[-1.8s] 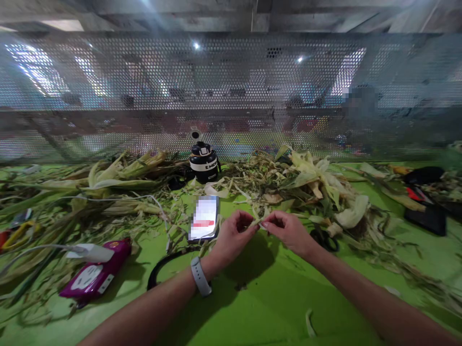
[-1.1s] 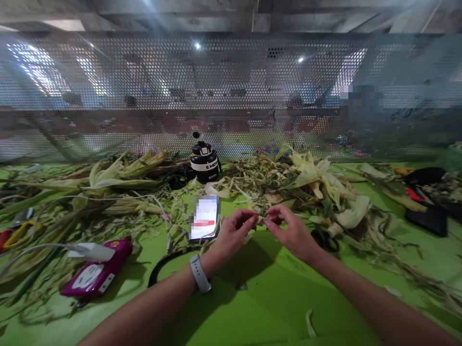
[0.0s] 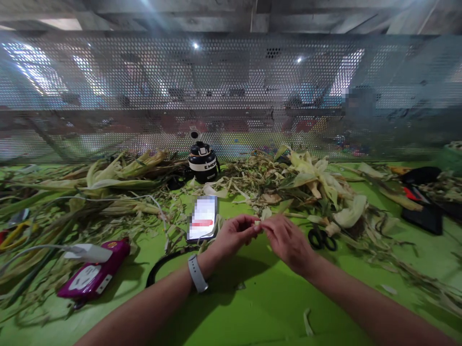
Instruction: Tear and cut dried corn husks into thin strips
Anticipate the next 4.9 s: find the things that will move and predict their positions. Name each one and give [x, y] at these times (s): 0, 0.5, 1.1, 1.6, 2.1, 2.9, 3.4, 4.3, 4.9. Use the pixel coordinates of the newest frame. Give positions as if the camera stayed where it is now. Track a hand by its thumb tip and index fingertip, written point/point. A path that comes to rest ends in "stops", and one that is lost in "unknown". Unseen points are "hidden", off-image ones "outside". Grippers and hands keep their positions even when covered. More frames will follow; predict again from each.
left hand: [262, 227]/[261, 224] [257, 219]/[256, 216] [261, 225]/[256, 218] [258, 222]/[255, 216] [261, 227]/[258, 219] [257, 219]/[253, 226] [258, 225]/[255, 232] [257, 220]/[260, 222] [258, 218]/[256, 226]
right hand: [265, 228]/[258, 227] [266, 220]/[259, 218] [261, 219]/[264, 217] [264, 220]/[262, 224] [265, 224]/[261, 228] [261, 233]/[260, 223] [261, 231]/[262, 233] [261, 221]/[258, 218] [264, 221]/[256, 219]

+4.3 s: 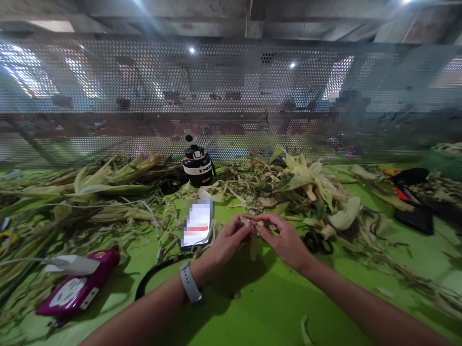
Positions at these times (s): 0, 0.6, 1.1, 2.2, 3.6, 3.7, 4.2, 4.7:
small knotted corn husk piece: [253, 228] [249, 224] [253, 230] [256, 237] [248, 223] [247, 221] [245, 217] [250, 222]
left hand: [253, 225]/[256, 227] [254, 223]/[252, 231] [260, 235]/[258, 244] [263, 234]/[264, 247] [248, 219]/[253, 219] [250, 219]/[255, 220] [248, 215]/[251, 215] [256, 226]/[257, 230]
right hand: [257, 226]/[254, 223] [261, 225]/[253, 224] [268, 222]/[261, 222] [257, 222]/[267, 236] [261, 226]/[258, 241] [256, 236]/[250, 247] [250, 236]/[255, 249] [261, 218]/[258, 221]

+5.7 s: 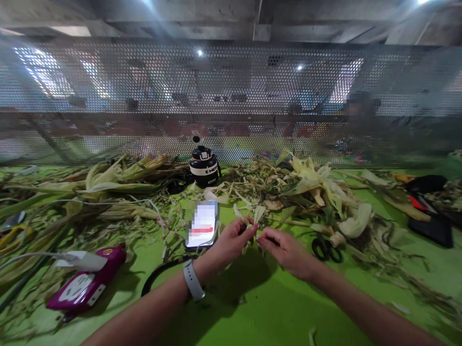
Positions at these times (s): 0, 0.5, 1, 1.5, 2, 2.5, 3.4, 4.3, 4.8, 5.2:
small knotted corn husk piece: [255, 226] [263, 239] [268, 261] [261, 246] [254, 223] [254, 225] [249, 225] [264, 248] [270, 260] [270, 256]
left hand: [261, 227]/[259, 230] [271, 246]/[271, 252] [278, 259]/[280, 270] [268, 238]/[268, 249] [250, 218]/[257, 217] [256, 224]/[258, 225] [255, 220]/[254, 227] [275, 246]/[272, 254] [283, 263]/[275, 270] [277, 253]/[271, 270]
right hand: [257, 238]/[264, 251] [270, 229]/[268, 231] [262, 228]/[260, 235] [263, 226]/[269, 241] [273, 230]/[271, 230] [255, 240]/[259, 255] [259, 242]/[265, 257] [265, 225]/[265, 232] [261, 238]/[261, 233] [265, 228]/[268, 233]

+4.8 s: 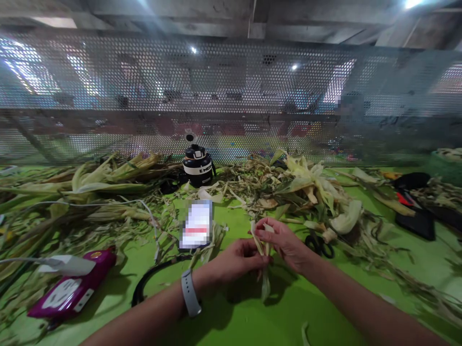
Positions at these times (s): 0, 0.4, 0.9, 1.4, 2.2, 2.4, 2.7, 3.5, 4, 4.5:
small knotted corn husk piece: [264, 258] [264, 254] [260, 239] [257, 236] [245, 222] [244, 224] [248, 231] [254, 225] [262, 215] [256, 229]
left hand: [276, 260]/[269, 267] [271, 250]/[266, 267] [260, 234]/[263, 241] [261, 234]/[262, 240] [255, 226]/[251, 227] [249, 220]/[252, 226] [251, 222]/[251, 231] [239, 207]/[247, 210] [227, 205]/[245, 220] [259, 228]/[258, 229]
right hand: [255, 236]/[255, 231] [259, 226]/[263, 231] [262, 218]/[269, 230] [262, 213]/[264, 225] [249, 238]/[257, 246] [261, 221]/[263, 233] [255, 230]/[254, 241] [257, 229]/[258, 235] [265, 223]/[263, 223] [259, 236]/[250, 216]

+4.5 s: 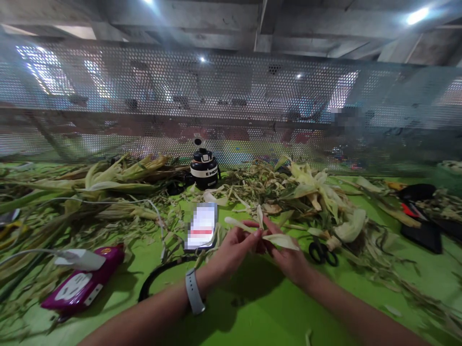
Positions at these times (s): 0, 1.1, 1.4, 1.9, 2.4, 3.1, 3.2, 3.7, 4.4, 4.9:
small knotted corn husk piece: [261, 233] [259, 228] [255, 238] [256, 231] [259, 234] [259, 234] [259, 232] [250, 227] [262, 241] [263, 233]
left hand: [264, 232]/[263, 233] [256, 226]/[252, 230] [260, 230]/[257, 246] [263, 235]/[255, 245] [260, 240]/[253, 243] [262, 241]/[261, 237] [265, 239]/[261, 235] [256, 229]/[249, 226] [269, 248]/[270, 241] [265, 239]/[266, 228]
right hand: [263, 240]/[254, 220] [268, 224]/[272, 235] [256, 251]/[252, 253] [265, 235]/[264, 237] [263, 234]/[268, 244] [261, 233]/[263, 240] [262, 231]/[264, 236] [263, 240]/[261, 241] [269, 241]/[266, 242] [272, 229]/[269, 232]

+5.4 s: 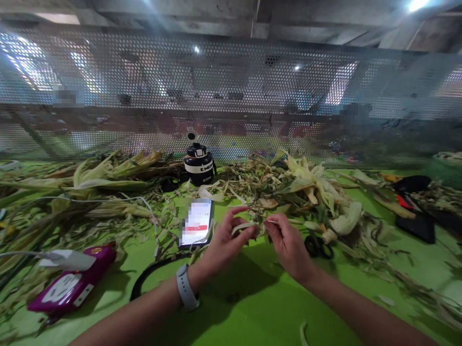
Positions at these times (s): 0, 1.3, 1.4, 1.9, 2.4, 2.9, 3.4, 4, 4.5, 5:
small knotted corn husk piece: [257, 226] [248, 220] [248, 221] [248, 222] [256, 235] [255, 224] [250, 221] [252, 222] [256, 227] [254, 227]
left hand: [255, 227]/[250, 211] [254, 225]/[253, 224] [251, 223]/[251, 220] [254, 225]/[251, 222] [255, 241]/[258, 238] [260, 233]/[257, 226] [253, 223]/[248, 224] [257, 227]/[252, 228] [258, 237]/[254, 237] [254, 232]/[246, 228]
right hand: [266, 222]/[264, 226] [264, 218]/[264, 225] [260, 226]/[264, 234] [263, 239]/[262, 241] [263, 232]/[262, 233] [262, 225]/[262, 230] [266, 225]/[267, 209] [258, 228]/[258, 228] [258, 234]/[260, 221] [262, 226]/[268, 216]

